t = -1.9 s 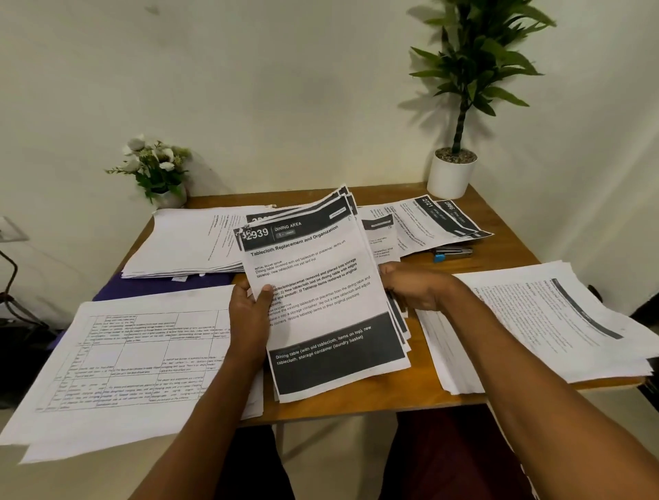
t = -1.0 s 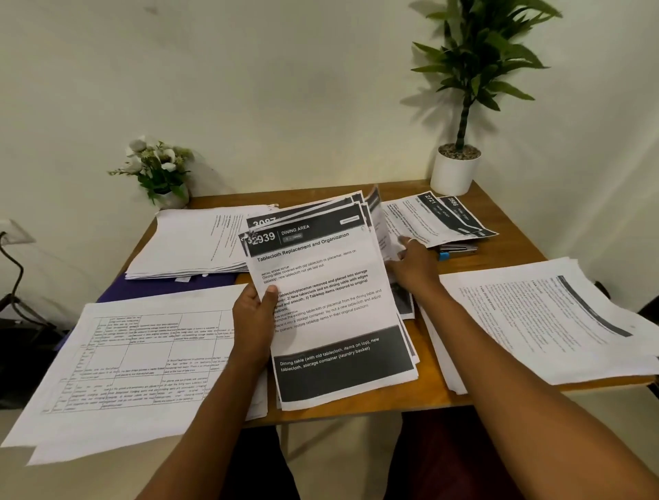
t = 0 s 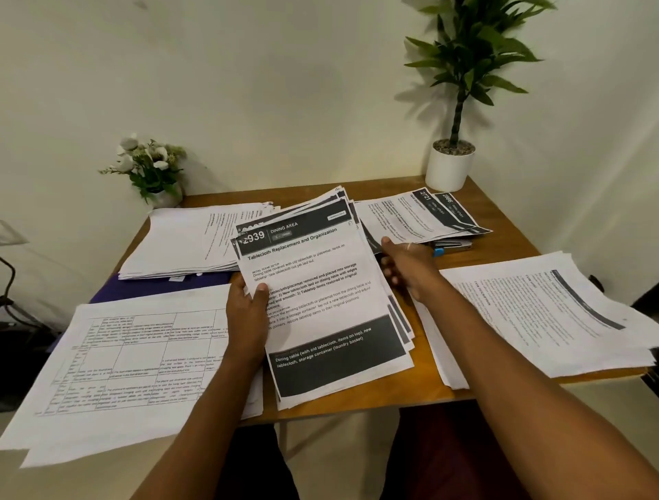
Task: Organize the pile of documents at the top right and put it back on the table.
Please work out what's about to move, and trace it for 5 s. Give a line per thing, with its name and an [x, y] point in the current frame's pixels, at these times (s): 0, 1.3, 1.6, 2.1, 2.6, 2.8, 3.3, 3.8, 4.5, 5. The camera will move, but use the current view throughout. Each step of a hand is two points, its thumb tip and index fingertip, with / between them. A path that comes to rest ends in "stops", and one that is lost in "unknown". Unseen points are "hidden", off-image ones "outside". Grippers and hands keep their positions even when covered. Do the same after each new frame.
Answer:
printed sheet numbered 2721: [399, 221] [409, 216] [404, 217] [396, 227] [389, 207] [388, 205] [379, 215] [380, 232] hidden hidden
printed sheet numbered 2886: [460, 213] [460, 213] [460, 213] [460, 213] [460, 213] [460, 213] [460, 213] [460, 213] [460, 213] [402, 214]
right hand: [384, 239]/[385, 245] [392, 242]/[403, 239] [404, 234]/[410, 234] [409, 243]/[415, 242] [416, 247]/[426, 228] [411, 255]/[411, 235] [406, 267]/[400, 248] [386, 280]/[376, 264] [392, 235]/[403, 238] [401, 238]/[407, 236]

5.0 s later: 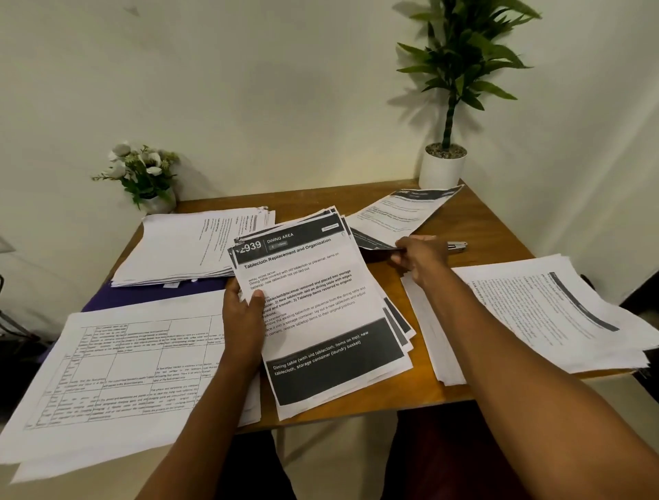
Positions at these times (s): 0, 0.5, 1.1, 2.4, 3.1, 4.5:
stack of dark-banded documents, 2939 on top: [317, 307] [315, 306] [314, 305] [334, 274] [328, 242] [325, 247]
printed sheet numbered 2886: [396, 219] [393, 206] [388, 205] hidden hidden hidden
left hand: [258, 290]/[246, 275] [257, 291]/[251, 277] [258, 292]/[254, 277] [303, 255]/[287, 238] [298, 248]/[288, 236] [266, 253]/[260, 242]
right hand: [396, 241]/[402, 239] [421, 242]/[423, 241] [418, 246]/[418, 244] [365, 263]/[374, 242] [359, 245]/[362, 238] [396, 240]/[410, 230]

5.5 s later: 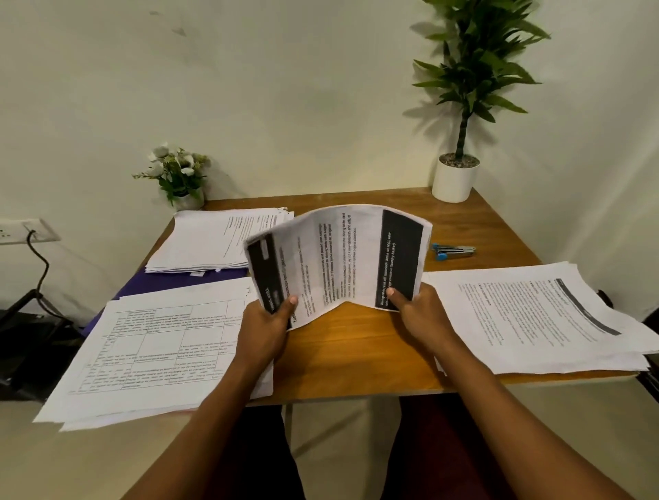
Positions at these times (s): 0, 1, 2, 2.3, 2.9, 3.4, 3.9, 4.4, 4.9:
stack of dark-banded documents, 2939 on top: [338, 258] [336, 246] [347, 236] [297, 222] [346, 252] [342, 245] [346, 262] [321, 257] [349, 260]
left hand: [295, 296]/[290, 290] [310, 255]/[309, 241] [325, 285]/[314, 277] [307, 277]/[295, 267] [260, 262]/[258, 253] [277, 250]/[268, 248] [294, 280]/[283, 278] [284, 275]/[275, 274] [322, 311]/[318, 303]
right hand: [388, 286]/[400, 275] [370, 258]/[370, 253] [376, 277]/[379, 272] [376, 274]/[383, 264] [391, 270]/[396, 258] [394, 254]/[403, 247] [388, 278]/[394, 269] [397, 269]/[416, 253] [370, 271]/[372, 259]

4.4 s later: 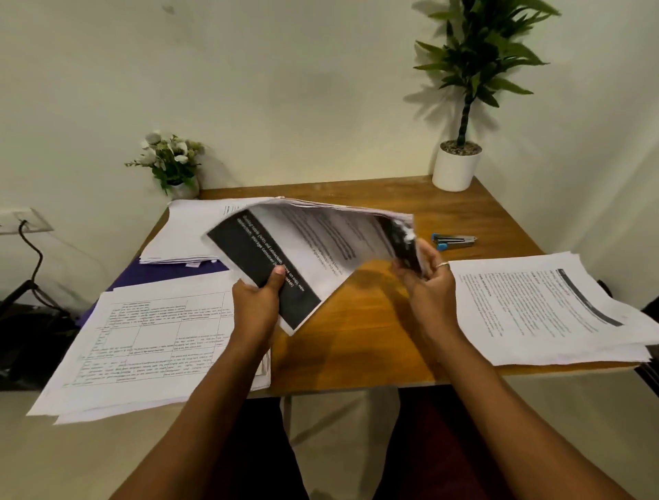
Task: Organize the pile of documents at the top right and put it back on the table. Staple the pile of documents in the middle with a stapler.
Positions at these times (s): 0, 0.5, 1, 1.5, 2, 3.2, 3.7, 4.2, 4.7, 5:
stack of dark-banded documents, 2939 on top: [319, 247] [348, 251] [342, 238] [342, 228] [352, 282] [351, 307] stops
blue and silver stapler: [453, 240] [453, 240] [453, 240] [453, 240] [453, 240] [396, 222] [349, 216] [322, 231] stops
left hand: [281, 266]/[271, 265] [320, 302]/[316, 294] [313, 237]/[313, 229] [314, 251]/[311, 250] [307, 252]/[310, 248] [302, 273]/[302, 280] [305, 271]/[304, 285] [305, 270]/[307, 279] [306, 269]/[306, 282] [306, 270]/[307, 285]
right hand: [396, 260]/[417, 244] [369, 262]/[371, 249] [369, 240]/[370, 232] [374, 244]/[380, 242] [379, 290]/[373, 275] [387, 233]/[397, 215] [347, 231]/[344, 211] [325, 252]/[319, 233] [328, 249]/[310, 222] [325, 248]/[311, 233]

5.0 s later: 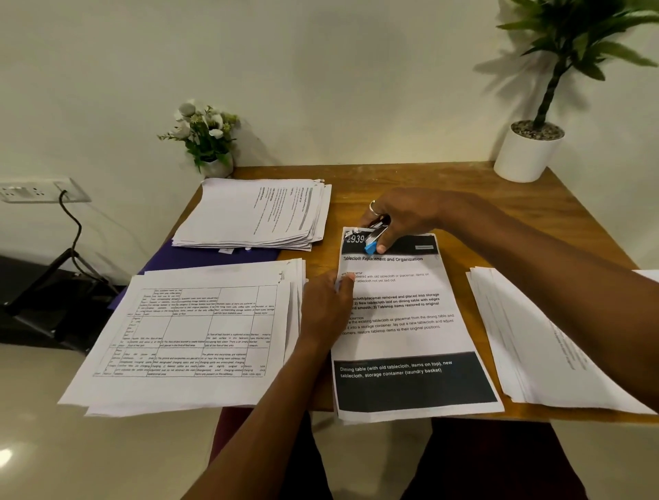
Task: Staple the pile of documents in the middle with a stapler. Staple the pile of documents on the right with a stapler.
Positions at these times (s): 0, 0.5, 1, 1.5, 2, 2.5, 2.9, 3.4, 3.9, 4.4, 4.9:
stack of dark-banded documents, 2939 on top: [404, 314] [403, 314] [404, 314] [400, 314] [396, 304] [389, 289] [390, 277] [392, 250] [387, 244] [390, 246] [396, 249]
blue and silver stapler: [376, 235] [371, 236] [378, 232] [440, 237] [450, 258] [460, 257] [430, 285] [422, 256] [408, 249] [409, 289] [403, 341]
left hand: [351, 269]/[350, 286] [351, 270]/[348, 288] [351, 269]/[349, 284] [348, 270]/[343, 279] [345, 260]/[345, 264] [351, 246]/[348, 245] [369, 256]/[344, 227] [360, 281]/[348, 260] [356, 272]/[344, 254] [363, 285]/[364, 266] [366, 300]/[371, 290]
right hand: [374, 245]/[357, 226] [367, 242]/[355, 230] [374, 240]/[356, 217] [429, 246]/[438, 227] [431, 258]/[448, 250] [446, 256]/[466, 241] [423, 293]/[432, 260] [415, 268]/[428, 238] [407, 269]/[415, 228] [407, 301]/[409, 263] [400, 327]/[394, 305]

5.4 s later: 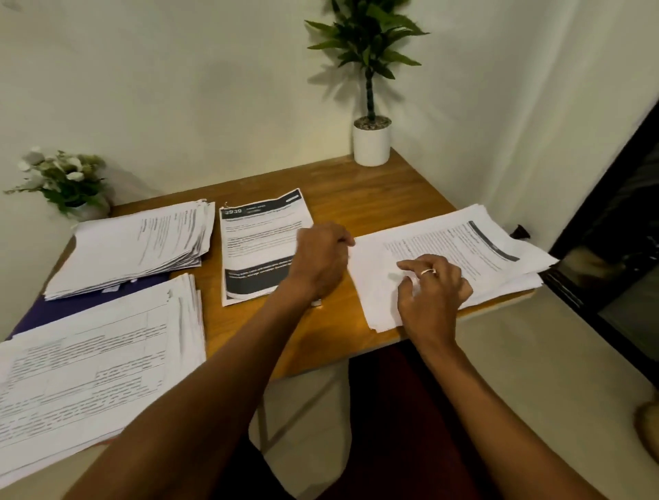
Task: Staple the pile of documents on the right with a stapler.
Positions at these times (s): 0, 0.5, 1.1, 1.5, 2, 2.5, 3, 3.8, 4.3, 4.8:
blue and silver stapler: [317, 303] [317, 303] [317, 303] [317, 303] [317, 303] [313, 286] [310, 265] [310, 265] [310, 265] hidden
stack of white text documents with thin header bar: [448, 260] [439, 266] [414, 233] [306, 230] [232, 271] [241, 268] [260, 231] [244, 225] [217, 211] [251, 227]
left hand: [341, 239]/[351, 242] [421, 254]/[400, 234] [387, 208]/[385, 198] [278, 256]/[275, 234] [200, 271]/[199, 260] [206, 267]/[204, 260] [226, 245]/[226, 233] [222, 254]/[216, 245] [221, 269]/[207, 263] [222, 268]/[212, 253]
right hand: [403, 280]/[405, 265] [417, 289]/[434, 275] [419, 266]/[480, 236] [332, 219]/[328, 203] [298, 247]/[282, 262] [334, 286]/[328, 277] [303, 221]/[311, 203] [282, 241]/[280, 234] [287, 256]/[294, 247] [302, 251]/[304, 228]

